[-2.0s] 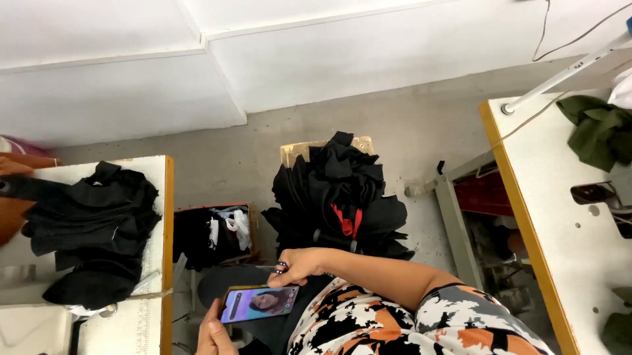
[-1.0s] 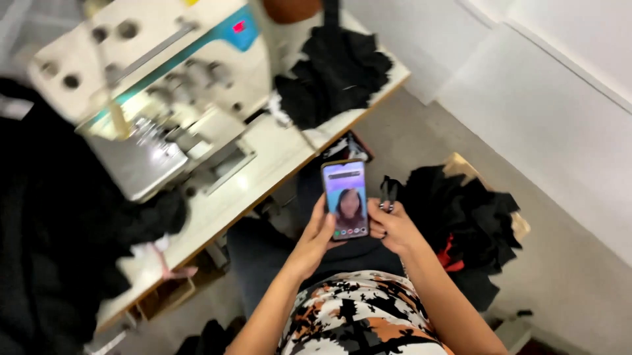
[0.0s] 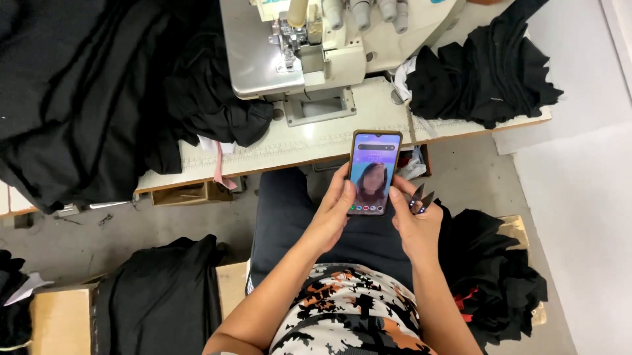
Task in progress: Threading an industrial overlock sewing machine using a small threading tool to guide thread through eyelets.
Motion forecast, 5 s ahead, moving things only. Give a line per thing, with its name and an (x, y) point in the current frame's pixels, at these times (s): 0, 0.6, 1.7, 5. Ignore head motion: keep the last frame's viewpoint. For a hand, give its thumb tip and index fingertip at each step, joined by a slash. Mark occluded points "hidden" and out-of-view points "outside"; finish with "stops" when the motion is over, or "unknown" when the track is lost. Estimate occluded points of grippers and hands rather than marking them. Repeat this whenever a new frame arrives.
smartphone: (372, 173) (369, 176) (395, 176) outside
left hand: (351, 179)/(355, 159) (349, 180)/(353, 160) (390, 183)/(380, 160) outside
right hand: (394, 191)/(398, 180) (398, 185)/(392, 185) (392, 184)/(412, 176) unknown

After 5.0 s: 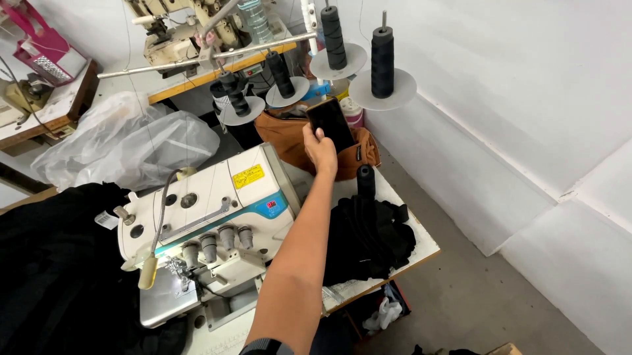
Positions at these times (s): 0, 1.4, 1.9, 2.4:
smartphone: (330, 123) (325, 130) (318, 130) (311, 138)
left hand: (316, 131)/(316, 124) (325, 155)/(305, 129) (348, 149)/(338, 137) (350, 158)/(334, 132)

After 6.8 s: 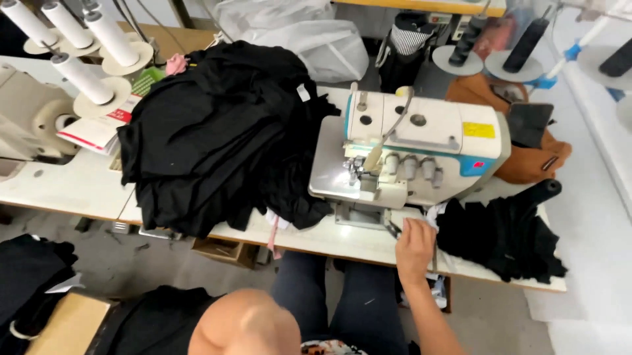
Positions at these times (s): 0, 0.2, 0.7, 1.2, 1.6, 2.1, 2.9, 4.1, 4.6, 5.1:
blue-handled thread snips: (394, 230) (404, 248) stops
left hand: outside/(236, 339) (296, 180)/(313, 188) (327, 153)/(332, 150) (327, 159)/(333, 155) (332, 133)/(335, 126) (350, 93)/(346, 104) (358, 98)/(356, 99) (361, 97)/(358, 100) (362, 94)/(357, 99) (321, 121)/(324, 130)
right hand: (412, 223)/(411, 222) (496, 205)/(492, 202) (478, 139)/(481, 132) (481, 129)/(477, 120) (506, 147)/(494, 136) (384, 224)/(378, 221) (343, 193)/(343, 191) (333, 186)/(333, 187) (339, 231)/(333, 225) (411, 297)/(410, 286)

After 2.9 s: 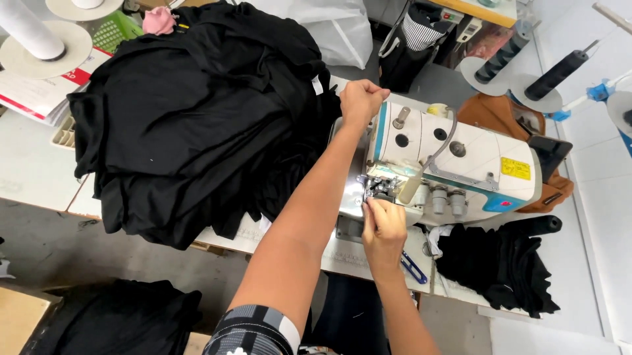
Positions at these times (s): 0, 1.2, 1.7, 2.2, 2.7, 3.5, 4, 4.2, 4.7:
blue-handled thread snips: (412, 267) (412, 267) (412, 267) (412, 267) (412, 267) (412, 267) (412, 267) (399, 255) (403, 258)
left hand: (386, 92)/(383, 93) (388, 92)/(384, 95) (391, 89)/(383, 93) (354, 119)/(354, 129) (273, 207)/(276, 206) (244, 243)/(248, 238) (271, 231)/(275, 225) (327, 212)/(328, 207) (366, 184)/(371, 181)
right hand: (366, 203)/(366, 200) (354, 192)/(353, 193) (359, 245)/(353, 239) (415, 311)/(415, 300) (350, 326)/(346, 313) (346, 320)/(344, 315) (375, 302)/(372, 295) (408, 274)/(406, 271) (403, 264)/(405, 259)

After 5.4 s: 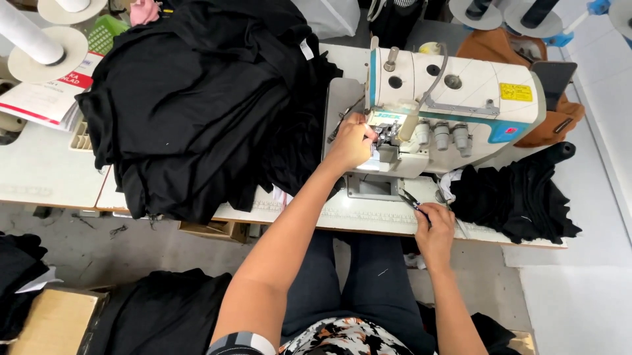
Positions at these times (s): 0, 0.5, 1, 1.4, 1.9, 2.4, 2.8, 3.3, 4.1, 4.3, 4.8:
metal threading tweezers: hidden hidden hidden hidden hidden hidden (440, 195) (448, 207) (448, 219) (418, 196) (377, 166)
right hand: (418, 209)/(418, 207) (415, 191)/(415, 185) (390, 146)/(388, 137) (385, 141)/(380, 131) (385, 145)/(379, 132) (408, 176)/(400, 167) (441, 204)/(439, 200) (449, 211)/(453, 205) (455, 226)/(454, 221) (423, 214)/(425, 206) (381, 179)/(378, 190)

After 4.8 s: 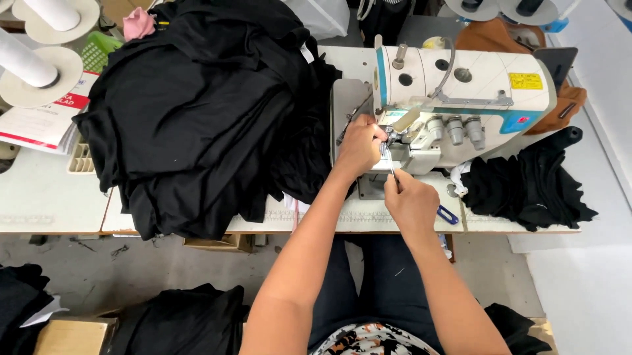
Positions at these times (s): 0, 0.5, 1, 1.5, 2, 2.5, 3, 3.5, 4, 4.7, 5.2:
blue-handled thread snips: (446, 214) (446, 214) (446, 214) (446, 214) (446, 214) (434, 192) (424, 160) (350, 78) (361, 94) (378, 101) (387, 100)
metal threading tweezers: (391, 166) (385, 156) (388, 157) (400, 170) (448, 190) (459, 195) stops
right hand: (396, 178)/(393, 189) (395, 173)/(397, 195) (396, 173)/(404, 195) (408, 185)/(403, 179) (458, 203)/(456, 193) (430, 209)/(431, 204) (422, 199)/(433, 188) (386, 170)/(395, 166) (384, 165)/(392, 165) stops

